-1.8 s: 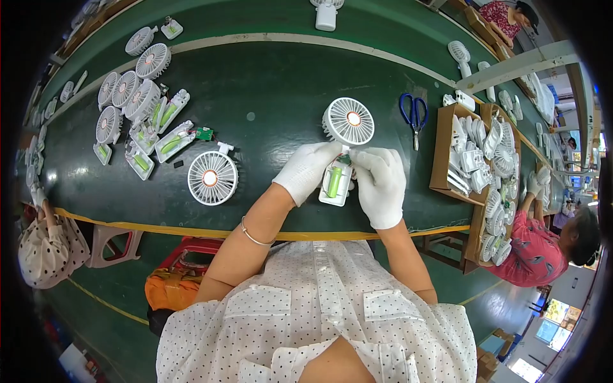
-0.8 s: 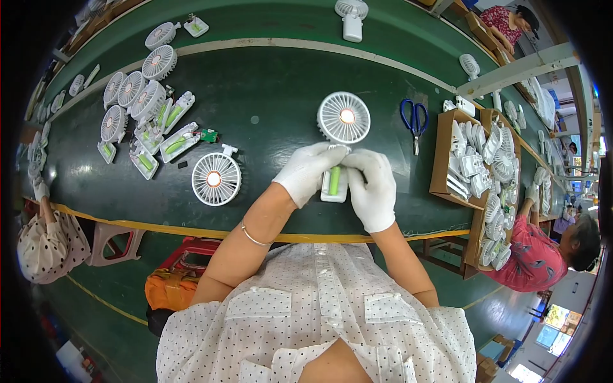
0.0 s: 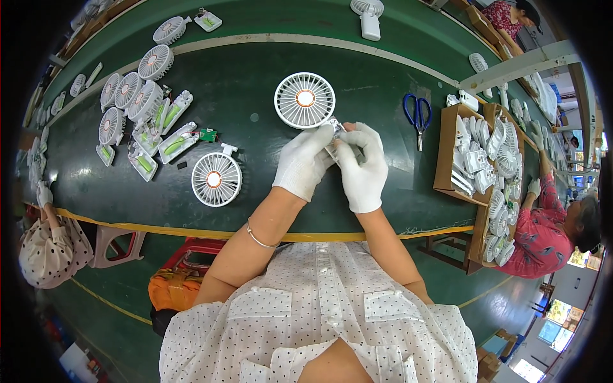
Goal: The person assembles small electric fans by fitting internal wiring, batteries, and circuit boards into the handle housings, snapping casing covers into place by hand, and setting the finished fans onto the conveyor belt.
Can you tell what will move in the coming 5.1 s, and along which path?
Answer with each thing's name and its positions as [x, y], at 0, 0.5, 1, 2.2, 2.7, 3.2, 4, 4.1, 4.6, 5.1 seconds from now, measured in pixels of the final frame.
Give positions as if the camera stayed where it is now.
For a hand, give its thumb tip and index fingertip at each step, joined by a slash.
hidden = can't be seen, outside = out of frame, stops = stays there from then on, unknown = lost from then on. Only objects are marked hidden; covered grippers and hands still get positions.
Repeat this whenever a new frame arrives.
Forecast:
white handheld fan: [317, 117] [316, 117] [311, 118] [310, 117] [316, 115] [323, 115] [356, 143] [368, 148] [376, 139] [370, 142]
white handle cover: hidden hidden hidden [361, 137] [368, 144] [333, 144] [353, 180] [361, 183] [363, 172] [359, 177]
left hand: [325, 129]/[335, 125] [326, 129]/[335, 128] [335, 145]/[339, 135] [323, 139]/[328, 129] [324, 140]/[326, 132] [336, 142]/[343, 123] [359, 161]/[365, 155] [366, 168]/[369, 167] [361, 168]/[368, 155] [369, 177]/[366, 149]
right hand: [337, 147]/[344, 136] [338, 149]/[339, 144] [345, 148]/[344, 139] [392, 161]/[386, 142] [368, 160]/[376, 132] [338, 169]/[345, 140] [341, 197]/[334, 193] [340, 192]/[335, 190] [347, 187]/[341, 197] [343, 200]/[338, 179]

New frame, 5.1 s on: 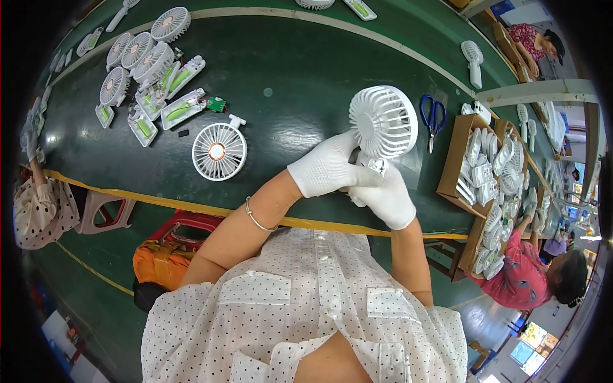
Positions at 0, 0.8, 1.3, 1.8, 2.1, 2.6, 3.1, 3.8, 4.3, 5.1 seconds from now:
white handheld fan: [380, 137] [364, 125] [414, 71] [477, 66] stops
white handheld fan: [329, 4] [329, 4] [329, 4] [329, 4] [351, 6] [348, 4] [406, 195] [401, 182] [382, 167] [366, 155]
white handle cover: [372, 169] [363, 160] [413, 90] hidden hidden hidden hidden hidden hidden hidden
left hand: [383, 172]/[382, 143] [356, 118]/[366, 129] [357, 119]/[367, 124] [361, 124]/[371, 128] [360, 121]/[372, 126] [360, 119]/[368, 123] [311, 132]/[308, 95] [349, 158]/[363, 131] [365, 183]/[368, 181] [355, 163]/[364, 166]
right hand: [350, 191]/[348, 168] [373, 160]/[336, 178] [424, 85]/[401, 94] [424, 33]/[417, 32] [375, 5]/outside [387, 28]/[402, 19] [445, 140]/[418, 115] [413, 181]/[395, 164] [397, 151]/[388, 151] [365, 189]/[361, 168]

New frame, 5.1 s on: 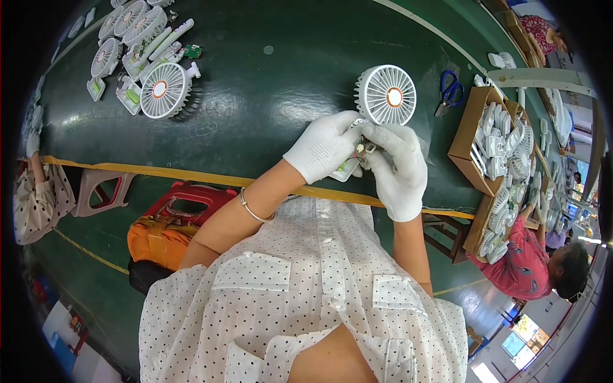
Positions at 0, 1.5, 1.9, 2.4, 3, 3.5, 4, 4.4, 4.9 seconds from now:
white handheld fan: [374, 115] [371, 110] [372, 112] [369, 112] [369, 111] [369, 119] [371, 117] [366, 105] [359, 97]
left hand: [361, 126]/[370, 131] [365, 111]/[373, 127] [364, 120]/[372, 126] [365, 109]/[373, 128] [363, 113]/[368, 125] [355, 127]/[359, 120] [359, 137]/[365, 137] [357, 131]/[367, 123] [352, 123]/[363, 112]
right hand: [371, 154]/[368, 130] [382, 138]/[380, 120] [377, 139]/[377, 119] [382, 135]/[382, 120] [378, 135]/[372, 122] [368, 147]/[362, 134] [372, 144]/[371, 134] [423, 139]/[423, 130] [482, 140]/[490, 129]

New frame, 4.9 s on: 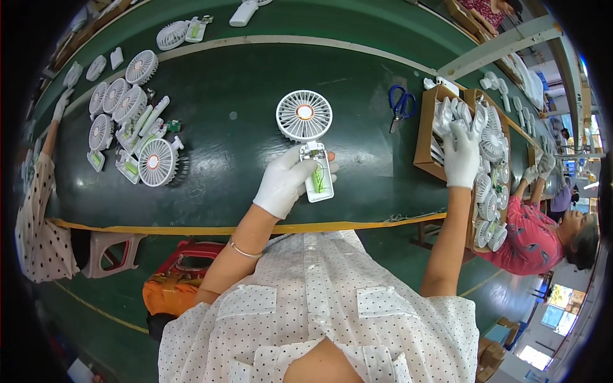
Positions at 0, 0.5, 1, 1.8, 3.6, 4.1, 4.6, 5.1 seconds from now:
white handheld fan: [310, 140] [299, 134] [292, 130] [280, 143] [323, 155] [296, 151] [305, 140] [378, 40]
white handle cover: hidden [348, 172] [347, 174] [307, 170] [326, 187] [318, 190] [317, 172] [392, 60]
left hand: [314, 162]/[323, 150] [305, 159]/[314, 145] [301, 157]/[307, 140] [302, 159]/[305, 139] [338, 193]/[338, 175] [313, 163]/[331, 157] [316, 166]/[325, 153] [310, 152]/[321, 144]
right hand: [445, 138]/[450, 125] [363, 176]/[366, 150] [354, 193]/[362, 162] [322, 192]/[312, 169] [309, 206]/[306, 196] [338, 191]/[306, 197] [310, 188]/[311, 187] [397, 69]/[401, 45]

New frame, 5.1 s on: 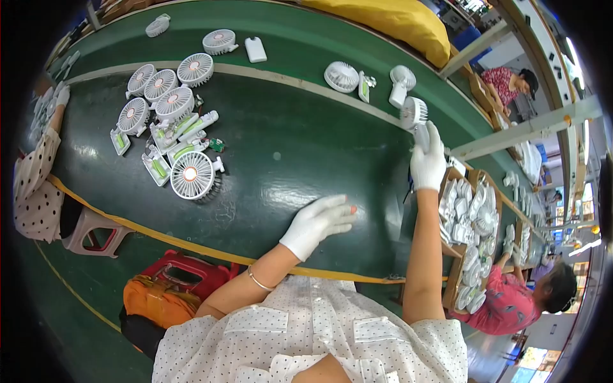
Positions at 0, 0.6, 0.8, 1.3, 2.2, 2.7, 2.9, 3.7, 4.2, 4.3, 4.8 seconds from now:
white handheld fan: [417, 121] [431, 94] stops
white handheld fan: [348, 79] [348, 79] [353, 80] [340, 107] [407, 225] [420, 209] [413, 198] [406, 199] [402, 211] [389, 211] [367, 211]
white handle cover: [421, 139] [428, 108] stops
left hand: [339, 206]/[346, 200] [342, 207]/[350, 203] [345, 210]/[353, 204] [331, 198]/[328, 178] [358, 238]/[361, 206] [315, 182]/[351, 193] [361, 234]/[365, 206] [353, 229]/[358, 217] [337, 215]/[339, 183] [336, 211]/[337, 182] [347, 224]/[349, 222]
right hand: [422, 146]/[430, 126] [361, 77]/[372, 64] [355, 93]/[367, 71] [357, 125]/[360, 98] [423, 210]/[392, 190] [432, 193]/[405, 171] [430, 186]/[401, 167] [432, 178]/[400, 162] [423, 198]/[389, 183] [407, 204]/[377, 189] [373, 193]/[361, 191]

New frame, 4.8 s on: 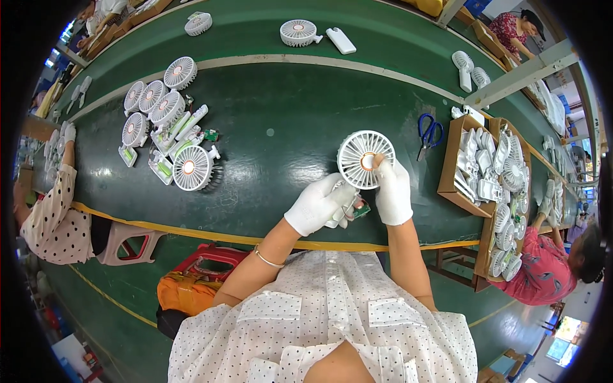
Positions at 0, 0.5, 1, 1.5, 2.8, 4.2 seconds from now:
white handheld fan: [358, 174] [347, 166] [353, 170] [354, 172] [349, 170] [349, 169]
left hand: [353, 192]/[357, 191] [345, 173]/[352, 178] [347, 182]/[354, 182] [349, 183]/[356, 185] [342, 167]/[355, 181] [343, 189]/[352, 182]
right hand: [378, 156]/[367, 155] [365, 197]/[361, 182] [362, 194]/[346, 183] [361, 198]/[348, 189] [364, 189]/[358, 173] [360, 190]/[359, 177]

